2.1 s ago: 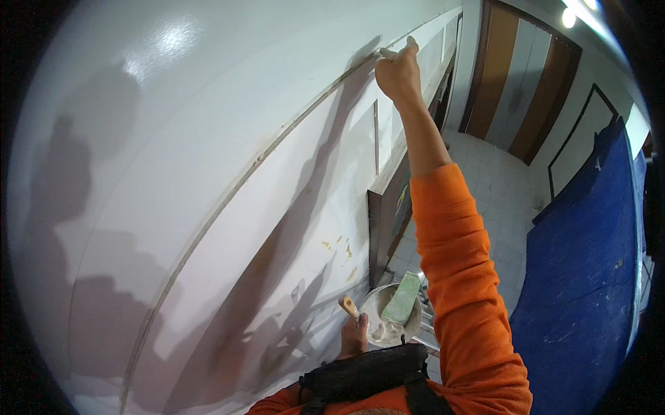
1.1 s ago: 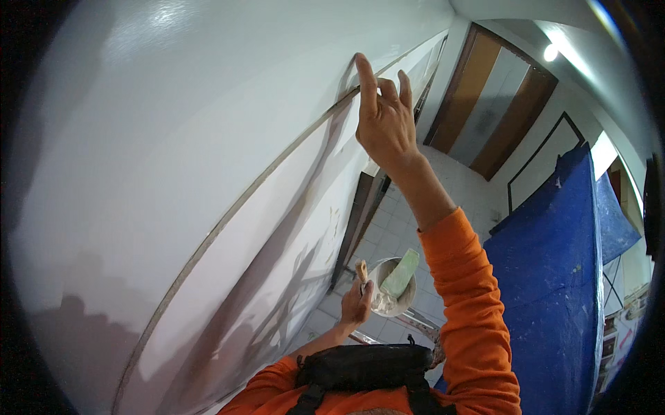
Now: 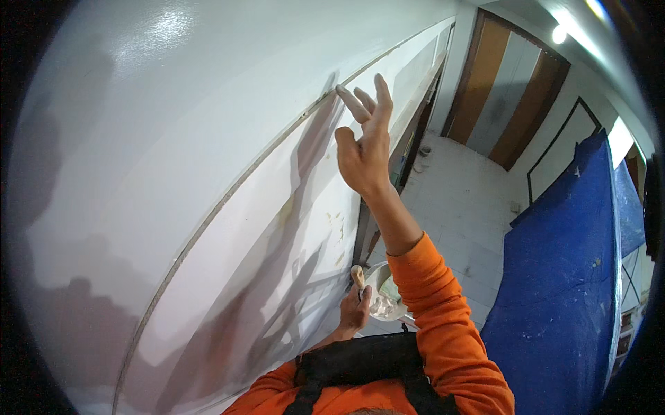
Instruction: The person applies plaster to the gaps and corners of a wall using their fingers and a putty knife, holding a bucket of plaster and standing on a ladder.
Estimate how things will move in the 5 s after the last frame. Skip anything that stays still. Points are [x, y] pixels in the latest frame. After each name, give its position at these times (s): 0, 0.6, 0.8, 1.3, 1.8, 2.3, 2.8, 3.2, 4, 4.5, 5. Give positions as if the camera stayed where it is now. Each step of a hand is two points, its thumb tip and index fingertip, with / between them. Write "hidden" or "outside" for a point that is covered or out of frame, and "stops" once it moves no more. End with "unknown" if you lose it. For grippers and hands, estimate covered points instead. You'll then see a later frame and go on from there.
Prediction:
wooden-handled putty knife: [359, 281] [359, 279] [360, 278] [363, 277] [362, 276] [363, 276] [360, 277] [353, 278] [339, 280] [341, 282] [344, 284]
left hand: [368, 287]/[365, 288] [369, 287]/[366, 290] [369, 288]/[364, 287] [372, 285]/[365, 279] [377, 292]/[369, 284] [373, 290]/[366, 284] [370, 288]/[366, 285] [364, 288]/[362, 284] [356, 294]/[351, 284] [357, 286]/[360, 282] [360, 288]/[364, 287]
right hand: [350, 130]/[382, 80] [318, 157]/[323, 96] [303, 175]/[294, 115] [309, 176]/[299, 131] [288, 182]/[346, 120] [291, 189]/[330, 133] [310, 145]/[308, 115] [244, 224]/[227, 186] [452, 279]/[455, 266] [409, 318]/[405, 299] [404, 323]/[402, 302]

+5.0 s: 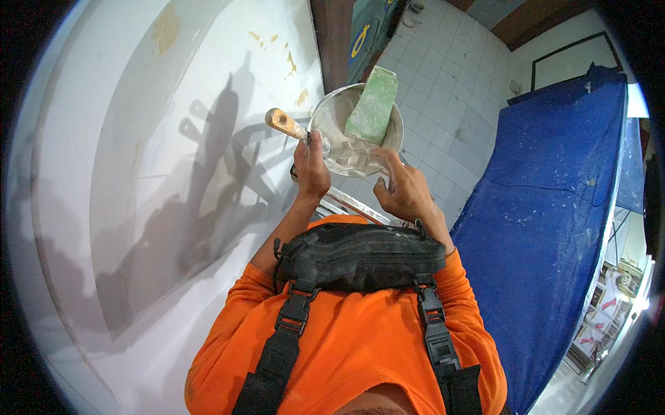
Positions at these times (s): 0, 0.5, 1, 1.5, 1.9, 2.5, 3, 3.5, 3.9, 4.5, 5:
small plaster bucket with green scraper: [355, 131] [356, 132] [356, 132] [357, 132] [356, 129] [349, 126] [313, 152] [292, 182] [315, 168] [334, 158] [336, 160]
wooden-handled putty knife: [294, 129] [300, 127] [300, 125] [305, 123] [304, 119] [290, 114] [249, 159] [230, 187] [255, 175] [273, 173] [276, 176]
left hand: [316, 132]/[325, 132] [318, 132]/[326, 134] [320, 130]/[324, 132] [323, 137]/[322, 128] [322, 130]/[323, 127] [308, 120]/[318, 131] [267, 159]/[275, 154] [254, 178]/[266, 176] [277, 165]/[284, 169] [293, 163]/[293, 177] [296, 165]/[298, 178]
right hand: [384, 184]/[380, 153] [380, 187]/[378, 155] [388, 175]/[391, 149] [383, 184]/[386, 156] [375, 188]/[376, 159] [494, 121]/[496, 75] [472, 128]/[468, 108] [463, 126]/[455, 121] outside unknown

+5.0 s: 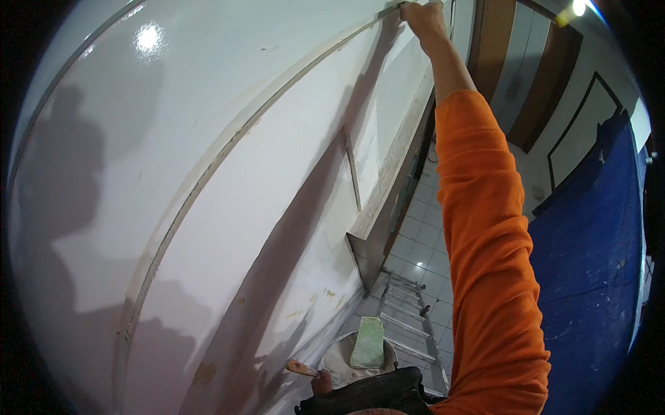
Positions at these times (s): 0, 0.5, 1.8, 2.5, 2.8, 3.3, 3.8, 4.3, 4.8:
small plaster bucket with green scraper: [359, 361] [367, 359] [377, 353] [379, 352] [376, 352] [372, 352] [347, 355] [324, 375] [333, 369]
wooden-handled putty knife: [306, 370] [316, 368] [331, 353] [334, 349] [333, 348] [327, 349] [295, 356] [273, 375] [276, 371]
left hand: [324, 366]/[325, 372] [333, 364]/[335, 370] [351, 364]/[347, 355] [350, 357]/[351, 354] [350, 360]/[349, 354] [343, 355]/[346, 355] [317, 360]/[320, 357] [302, 372]/[305, 371] [309, 372]/[309, 371]
right hand: [405, 10]/outside outside [419, 7]/[415, 21] [416, 16]/[409, 31] [410, 21]/[405, 36] [413, 33]/[399, 42] [503, 207]/[469, 172] [452, 323]/[441, 313] [471, 233]/[456, 208]

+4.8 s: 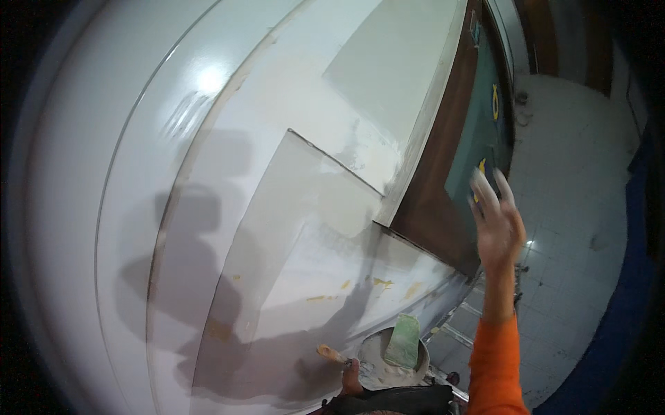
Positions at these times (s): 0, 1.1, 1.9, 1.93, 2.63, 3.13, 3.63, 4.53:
small plaster bucket with green scraper: [393, 360] [415, 352] [420, 351] [419, 352] [419, 352] [422, 351] [418, 347] [413, 344]
wooden-handled putty knife: [336, 357] [361, 357] [368, 356] [368, 356] [368, 357] [374, 350] [373, 341] [377, 329]
left hand: [366, 360]/[370, 359] [386, 353]/[385, 355] [388, 356]/[388, 358] [388, 356]/[388, 358] [387, 357]/[387, 360] [392, 359]/[392, 357] [386, 350]/[392, 348] [384, 342]/[396, 341]
right hand: [509, 204]/[497, 174] outside outside outside outside [336, 9]/outside [295, 58]/outside [216, 229]/[155, 192]

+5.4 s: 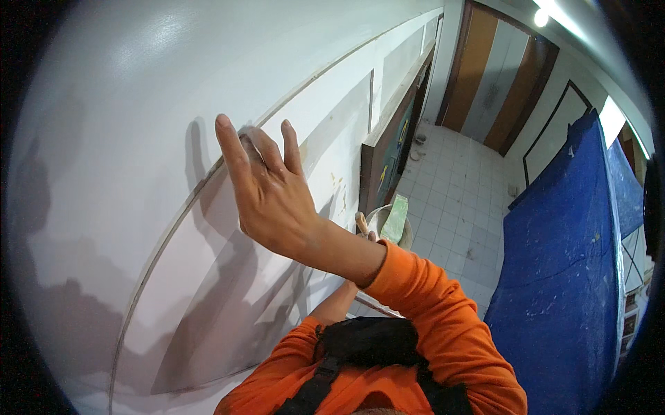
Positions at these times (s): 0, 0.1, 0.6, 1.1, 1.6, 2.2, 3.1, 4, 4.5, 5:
small plaster bucket with green scraper: [388, 229] [387, 227] [389, 233] [387, 234] [397, 250] [393, 240] [384, 244] [381, 245] [385, 233] [389, 220]
wooden-handled putty knife: [364, 225] [358, 219] [366, 227] [365, 225] [370, 226] [377, 228] [364, 226] [361, 233] [361, 228] [361, 223]
left hand: [378, 234]/[372, 237] [375, 234]/[369, 238] [374, 234]/[367, 236] [374, 232]/[367, 240] [382, 236]/[371, 237] [379, 232]/[368, 238] [372, 233]/[366, 238] [372, 236]/[364, 242] [373, 231]/[363, 233] [376, 231]/[364, 226]
right hand: [258, 180]/[240, 115] [271, 176]/[260, 108] [343, 90]/[336, 63] [283, 127]/[265, 103] [219, 223]/[220, 216] [291, 208]/[265, 145] [284, 157]/[282, 117] [294, 143]/[296, 113] [307, 136]/[279, 119] [265, 196]/[263, 157]

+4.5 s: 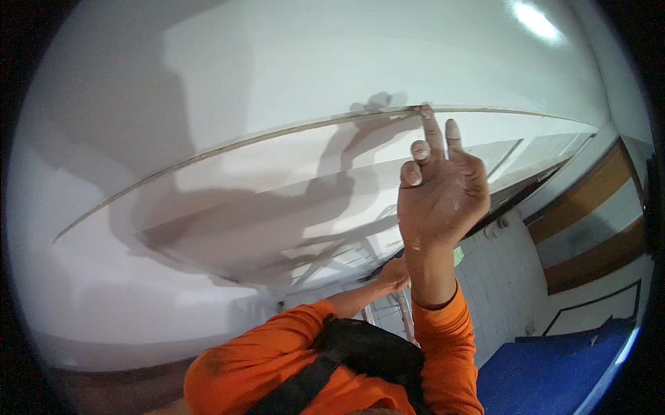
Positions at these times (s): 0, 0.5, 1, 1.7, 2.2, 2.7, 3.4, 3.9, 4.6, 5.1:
small plaster bucket with green scraper: [426, 274] [438, 267] [433, 267] [426, 282] [420, 286] [419, 291] [424, 287] [429, 277] [429, 270] [426, 264]
wooden-handled putty knife: [413, 254] [417, 250] [420, 247] [409, 250] [407, 250] [403, 251] [413, 245] [422, 239] [419, 236] [416, 232]
left hand: [420, 264]/[410, 258] [422, 266]/[415, 254] [425, 268]/[424, 249] [414, 264]/[408, 265] [411, 264]/[406, 271] [409, 266]/[404, 277] [415, 262]/[413, 271] [421, 256]/[420, 261] [421, 252]/[421, 255] [419, 248]/[421, 248]
right hand: [464, 156]/[446, 120] [389, 171]/[410, 138] [360, 182]/[372, 139] [423, 371]/[435, 379] [426, 372]/[434, 376] [428, 381]/[436, 384] [427, 376]/[436, 377] [427, 372]/[438, 370] [421, 376]/[429, 381] [406, 374]/[423, 382]

